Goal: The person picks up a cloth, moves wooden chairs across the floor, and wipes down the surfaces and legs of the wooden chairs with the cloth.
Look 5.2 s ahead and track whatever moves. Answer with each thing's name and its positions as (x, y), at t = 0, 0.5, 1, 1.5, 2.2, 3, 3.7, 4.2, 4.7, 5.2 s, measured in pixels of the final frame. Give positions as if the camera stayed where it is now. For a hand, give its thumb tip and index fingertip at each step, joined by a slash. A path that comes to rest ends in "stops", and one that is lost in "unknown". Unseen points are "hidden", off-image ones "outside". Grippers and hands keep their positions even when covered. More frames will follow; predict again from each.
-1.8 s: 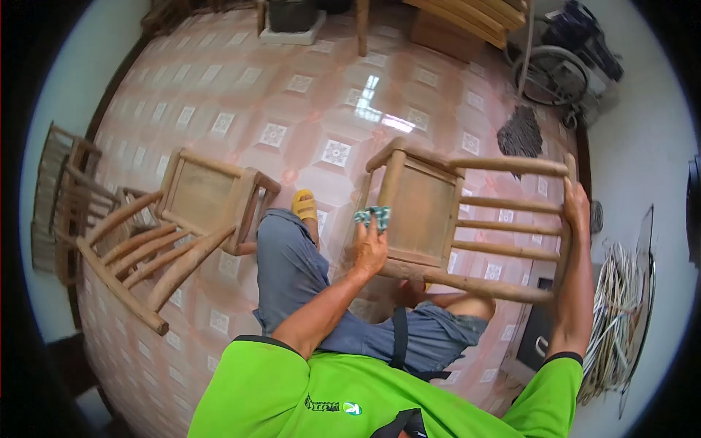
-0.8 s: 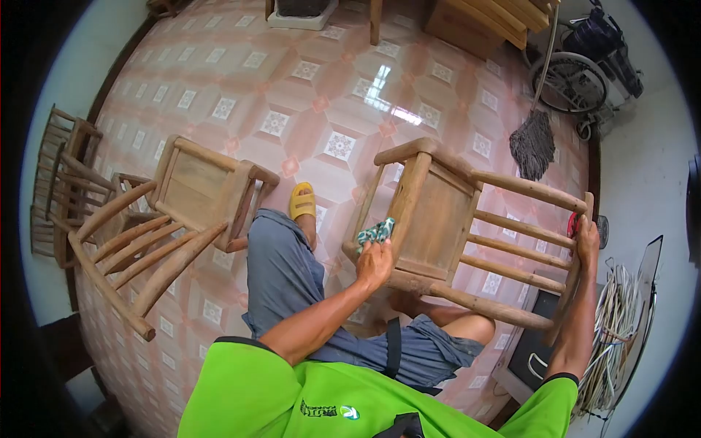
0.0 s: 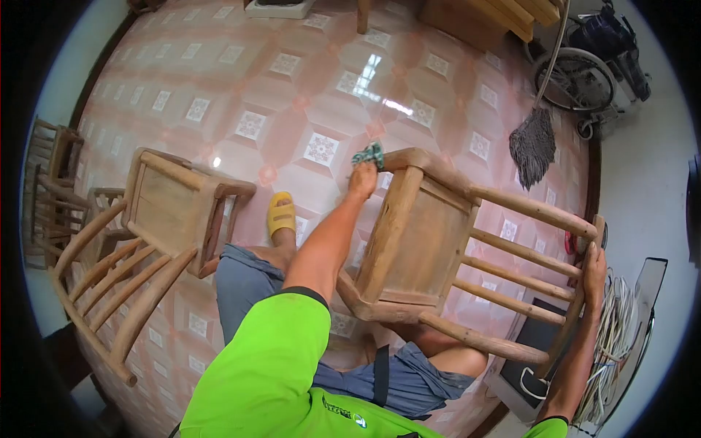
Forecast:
green and white patterned cloth: (369, 155) (399, 142) (354, 247) (372, 183) (357, 246) (354, 255) (382, 292) (395, 239) (429, 248) (447, 193)
small wooden chair with slatted back: (449, 252) (449, 251) (441, 273) (446, 270) (450, 268) (462, 265) (454, 259) (461, 265) (473, 273) (476, 272)
left hand: (373, 162)/(372, 170) (404, 156)/(398, 151) (356, 278)/(358, 259) (375, 216)/(377, 193) (355, 276)/(362, 254) (364, 276)/(362, 252) (396, 317)/(386, 293) (392, 268)/(406, 247) (424, 274)/(439, 254) (453, 225)/(458, 198)
right hand: (594, 242)/(588, 250) (595, 235)/(591, 245) (594, 225)/(590, 237) (595, 226)/(590, 234) (591, 240)/(589, 239) (599, 233)/(611, 215) (594, 233)/(606, 223) (594, 239)/(606, 228) (596, 243)/(609, 231) (597, 242)/(610, 232)

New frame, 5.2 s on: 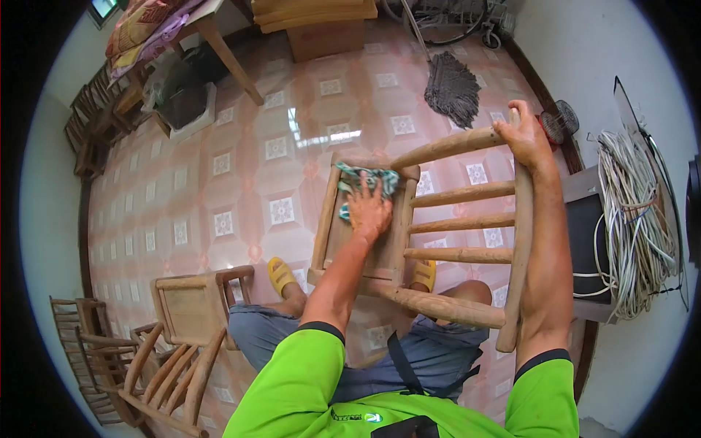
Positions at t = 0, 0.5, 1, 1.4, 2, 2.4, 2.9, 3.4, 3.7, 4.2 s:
green and white patterned cloth: (367, 183) (334, 188) (317, 241) (330, 181) (320, 230) (310, 232) (293, 223) (315, 251) (315, 250) (283, 215)
small wooden chair with slatted back: (405, 227) (408, 228) (407, 233) (399, 228) (398, 233) (392, 233) (350, 195) (372, 224) (372, 226) (366, 237)
left hand: (388, 202)/(379, 180) (336, 211)/(336, 188) (327, 255)/(315, 247) (339, 195)/(327, 194) (330, 239)/(321, 241) (312, 233)/(322, 241) (294, 223)/(307, 217) (299, 232)/(312, 226) (299, 232)/(313, 227) (303, 235)/(295, 229)
right hand: (497, 123)/(512, 103) (498, 124)/(512, 105) (498, 122)/(510, 103) (497, 122)/(511, 103) (498, 116)/(515, 115) (494, 117)/(507, 118) (518, 129)/(524, 137) (528, 236)/(530, 233) (512, 253)/(514, 249) (448, 209)/(462, 193)

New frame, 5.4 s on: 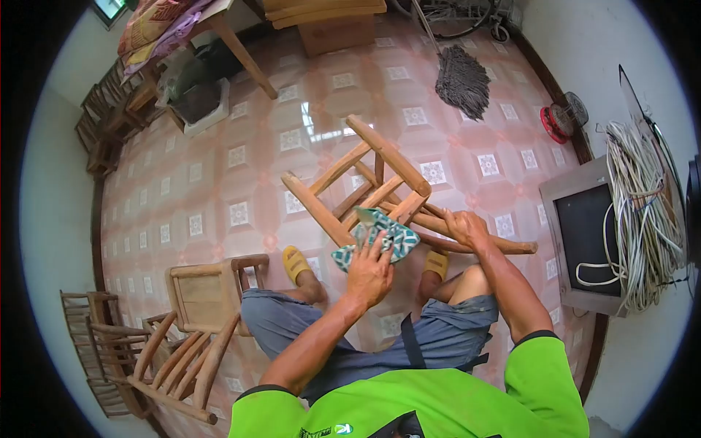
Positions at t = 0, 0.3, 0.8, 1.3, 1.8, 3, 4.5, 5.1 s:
green and white patterned cloth: (380, 235) (412, 197) (402, 195) (372, 135) (331, 188) (393, 179) (419, 209) (398, 233)
left hand: (388, 263)/(389, 241) (419, 215)/(426, 193) (400, 212)/(403, 186) (368, 147)/(369, 129) (325, 198)/(335, 182) (389, 194)/(398, 173) (416, 227)/(429, 205) (394, 252)/(405, 238)

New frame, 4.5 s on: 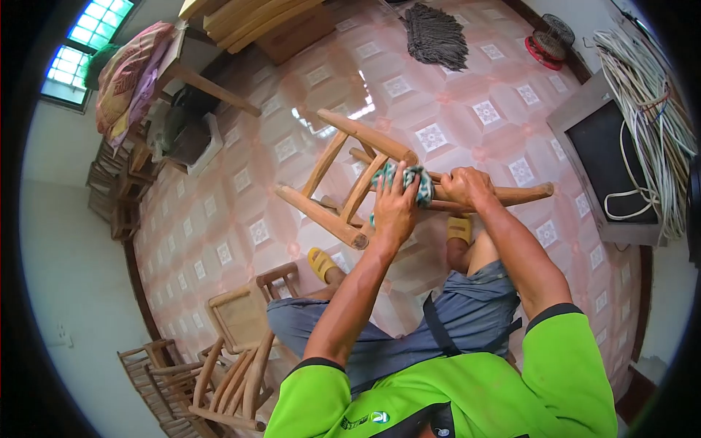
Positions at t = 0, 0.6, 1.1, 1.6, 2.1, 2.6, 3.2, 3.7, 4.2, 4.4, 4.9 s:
green and white patterned cloth: (406, 183) (393, 213) (384, 195) (349, 242) (312, 212) (291, 201) (318, 213) (365, 204) (389, 130) (428, 155) (390, 209)
small wooden chair with slatted back: (381, 197) (389, 190) (389, 193) (387, 198) (388, 200) (389, 197) (389, 196) (389, 187) (392, 189) (395, 194) (393, 186)
left hand: (410, 202)/(416, 176) (394, 233)/(401, 217) (376, 216)/(377, 191) (345, 256)/(341, 242) (322, 228)/(324, 228) (304, 214)/(307, 210) (327, 229)/(331, 224) (378, 216)/(368, 196) (385, 129)/(380, 126) (422, 153)/(417, 150) (381, 218)/(383, 209)

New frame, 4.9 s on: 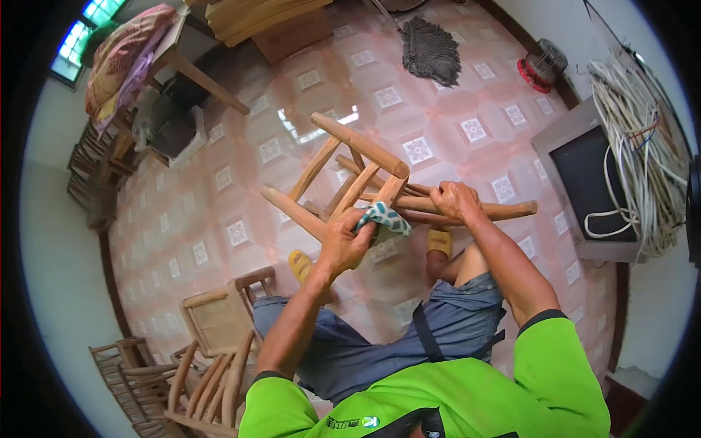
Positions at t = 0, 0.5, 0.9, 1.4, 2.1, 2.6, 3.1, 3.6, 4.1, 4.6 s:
green and white patterned cloth: (383, 218) (375, 242) (437, 205) (398, 195) (494, 170) (398, 180) (477, 179) (409, 189) (409, 193) (439, 189)
small wooden chair with slatted back: (383, 195) (349, 214) (363, 213) (363, 204) stops
left hand: (374, 226)/(377, 217) (370, 259)/(366, 205) (355, 255)/(342, 211) stops
right hand: (435, 188)/(442, 190) (382, 231)/(382, 213) (442, 216)/(430, 193) (405, 198)/(391, 185) (486, 183)/(489, 167) (406, 208)/(398, 184) (483, 186)/(472, 172) (412, 201)/(401, 180) (414, 202)/(405, 180) (441, 197)/(433, 180)

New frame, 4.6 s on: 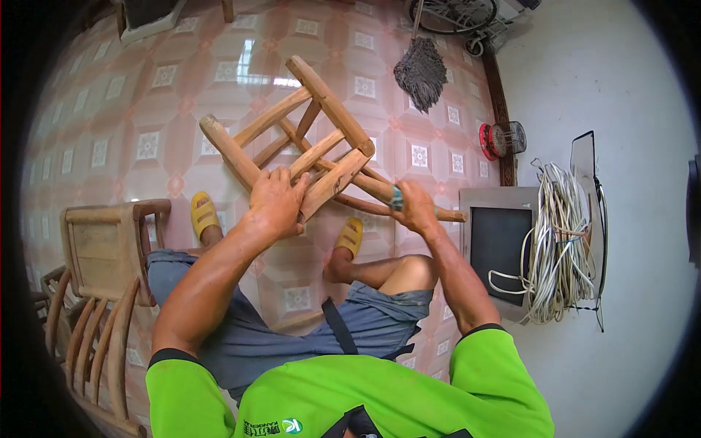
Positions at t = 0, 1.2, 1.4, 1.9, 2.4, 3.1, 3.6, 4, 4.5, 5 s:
green and white patterned cloth: (398, 198) (406, 199) (433, 210) (445, 197) (466, 142) (457, 81) (455, 75) (482, 94) (486, 147) (238, 167)
small wooden chair with slatted back: (332, 180) (329, 180) (328, 178) (313, 158) (287, 131) (275, 124) (275, 120) (309, 106) (355, 136) (344, 124)
left hand: (299, 229)/(302, 175) (299, 228)/(300, 176) (300, 228)/(301, 176) (266, 192)/(274, 142) (264, 138)/(249, 103) (320, 233)/(328, 186) (341, 251)/(342, 237) (309, 202)/(303, 185) (322, 143)/(308, 125) (322, 146)/(309, 123)
right hand: (395, 206)/(397, 188) (399, 206)/(404, 190) (425, 216)/(431, 202) (442, 209)/(444, 194) (432, 133)/(439, 108) (403, 78)/(419, 51) (392, 55)/(414, 30) (448, 71)/(466, 62) (465, 130)/(478, 126) (249, 191)/(247, 130)

